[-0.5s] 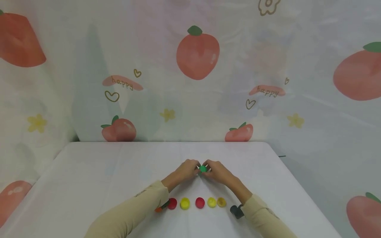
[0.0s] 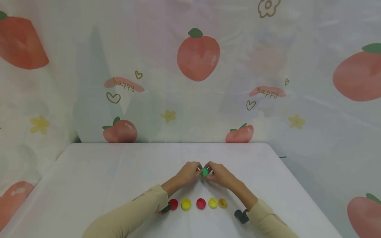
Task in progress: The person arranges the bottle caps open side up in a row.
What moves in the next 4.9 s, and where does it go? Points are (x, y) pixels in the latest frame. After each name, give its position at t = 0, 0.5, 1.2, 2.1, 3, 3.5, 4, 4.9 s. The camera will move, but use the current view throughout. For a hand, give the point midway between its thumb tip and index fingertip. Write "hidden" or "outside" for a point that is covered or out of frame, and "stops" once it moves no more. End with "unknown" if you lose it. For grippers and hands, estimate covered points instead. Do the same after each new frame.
green bottle cap: (205, 173) (208, 175) (211, 182) (221, 187) (229, 196) (231, 200) stops
left hand: (209, 170) (212, 173) (217, 181) (226, 186) (229, 190) (225, 189) (222, 187) (217, 173)
right hand: (211, 173) (214, 176) (219, 178) (226, 186) (234, 194) (237, 200) (236, 193) (228, 173)

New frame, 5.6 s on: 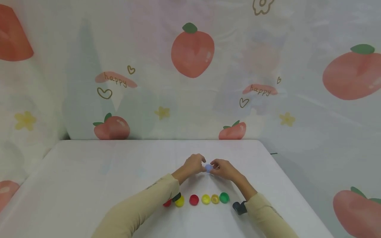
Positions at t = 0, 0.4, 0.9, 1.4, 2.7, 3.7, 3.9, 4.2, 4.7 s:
light blue bottle cap: (209, 169) (208, 167) (207, 168) (211, 171) (224, 177) (233, 189) (234, 193) (234, 197) (233, 198)
left hand: (212, 166) (212, 168) (212, 167) (216, 168) (228, 178) (234, 185) (235, 188) (233, 188) (228, 183)
right hand: (217, 168) (216, 168) (215, 169) (218, 171) (228, 177) (238, 190) (239, 193) (239, 198) (238, 199)

